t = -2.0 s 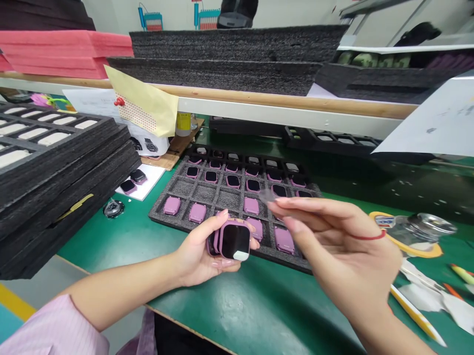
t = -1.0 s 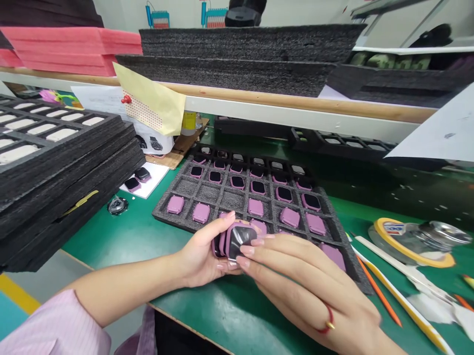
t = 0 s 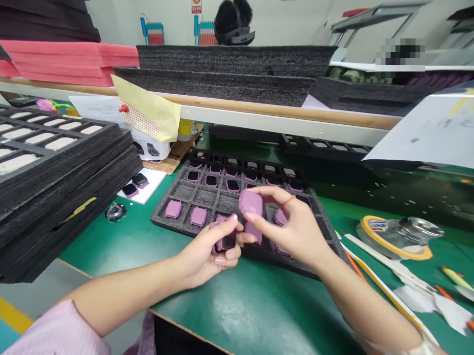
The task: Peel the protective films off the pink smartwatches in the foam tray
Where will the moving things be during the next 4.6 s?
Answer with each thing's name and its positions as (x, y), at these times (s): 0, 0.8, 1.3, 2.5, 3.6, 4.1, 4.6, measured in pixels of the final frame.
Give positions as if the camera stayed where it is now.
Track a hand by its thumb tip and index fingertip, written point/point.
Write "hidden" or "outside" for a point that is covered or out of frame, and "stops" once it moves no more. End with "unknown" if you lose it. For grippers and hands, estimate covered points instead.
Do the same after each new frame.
pink smartwatch: (250, 203) (230, 203) stops
pink smartwatch: (227, 237) (238, 241) (236, 239) (239, 245) (202, 195) stops
pink smartwatch: (217, 242) (220, 248) (218, 245) (222, 249) (239, 274) (239, 244) (239, 240)
left hand: (244, 221)/(245, 232) (238, 214)/(245, 238) (230, 206)/(255, 233) (241, 219)/(246, 246) (259, 236)/(250, 281) (240, 212)/(255, 243) (237, 207)/(258, 238)
right hand: (243, 214)/(244, 197) (236, 255)/(244, 254) (301, 207)/(305, 212) (232, 259)/(235, 229) (202, 195)/(204, 183) (233, 263)/(243, 248) (294, 201)/(296, 213)

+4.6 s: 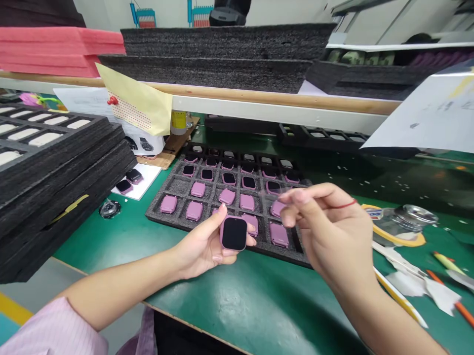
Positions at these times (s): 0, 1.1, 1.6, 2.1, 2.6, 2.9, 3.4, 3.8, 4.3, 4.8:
pink smartwatch: (234, 234) (234, 234) (231, 238) (215, 190) (178, 185) stops
stack of pink smartwatches: hidden hidden hidden hidden (188, 167) (188, 167) (208, 169) (226, 173) (249, 175) (243, 223)
left hand: (230, 201)/(252, 231) (231, 205)/(246, 237) (229, 201)/(245, 235) (252, 236)/(241, 246) (260, 282)/(255, 286) (257, 292)/(257, 294) (258, 302)/(260, 308) (260, 300)/(259, 303) (264, 293)/(256, 293) (228, 199)/(244, 217)
right hand: (288, 192)/(290, 204) (233, 256)/(229, 239) (226, 254)/(234, 221) (209, 197)/(212, 185) (182, 169)/(185, 161) (186, 168)/(186, 159) (208, 171)/(207, 161) (226, 174)/(225, 165) (241, 174)/(242, 166) (224, 232)/(228, 202)

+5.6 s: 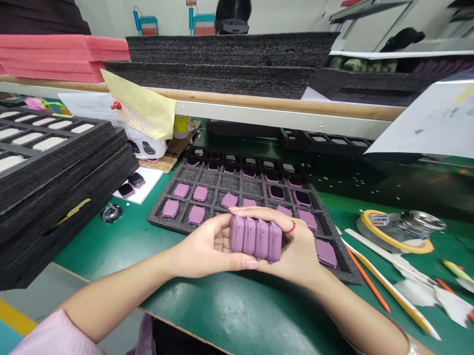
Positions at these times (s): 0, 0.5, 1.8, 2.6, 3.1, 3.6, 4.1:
stack of pink smartwatches: (255, 239) (248, 238) (248, 240) (242, 240) stops
white wiping cloth: (435, 296) (435, 296) (435, 296) (435, 296) (435, 296) (445, 291) (430, 214)
left hand: (262, 268)/(257, 228) (243, 223)/(250, 226) (261, 250)/(249, 221) (267, 276)/(249, 220) (261, 258)/(242, 215) (270, 255)/(241, 195) (264, 256)/(244, 220)
right hand: (233, 256)/(238, 217) (231, 245)/(231, 217) (226, 252)/(232, 218) (220, 254)/(226, 219) (310, 271)/(301, 253) (436, 273)/(444, 282) (436, 209)/(445, 213)

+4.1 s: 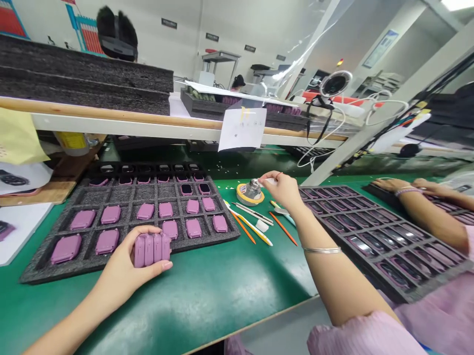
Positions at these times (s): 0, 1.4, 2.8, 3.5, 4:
stack of pink smartwatches: (152, 249) (155, 253) (155, 256) (136, 259) (136, 257)
white wiping cloth: (257, 183) (184, 218) (152, 231) (170, 281) (170, 281)
left hand: (171, 256)/(157, 231) (172, 267)/(159, 240) (174, 269)/(160, 239) (162, 278)/(140, 236) (163, 275)/(141, 235)
right hand: (259, 179)/(262, 181) (177, 215)/(177, 217) (150, 230)/(149, 234) (151, 269)/(131, 240) (150, 267)/(130, 238)

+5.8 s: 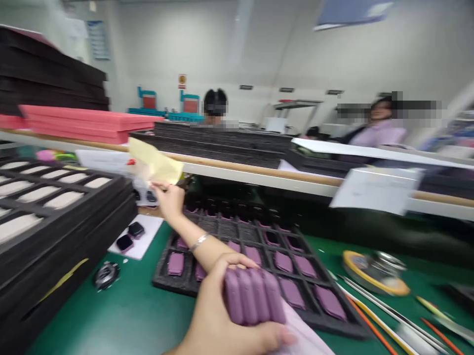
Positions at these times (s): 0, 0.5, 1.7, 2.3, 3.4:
stack of pink smartwatches: (253, 298) (247, 280) (251, 283) (251, 284) (243, 281)
left hand: (304, 346)/(253, 269) (283, 299)/(242, 256) (283, 309)/(251, 264) (285, 309)/(251, 264) (260, 271)/(243, 260)
right hand: (151, 184)/(152, 183) (157, 197)/(157, 196) (279, 269)/(278, 272) (268, 275)/(267, 276) (256, 314)/(249, 263)

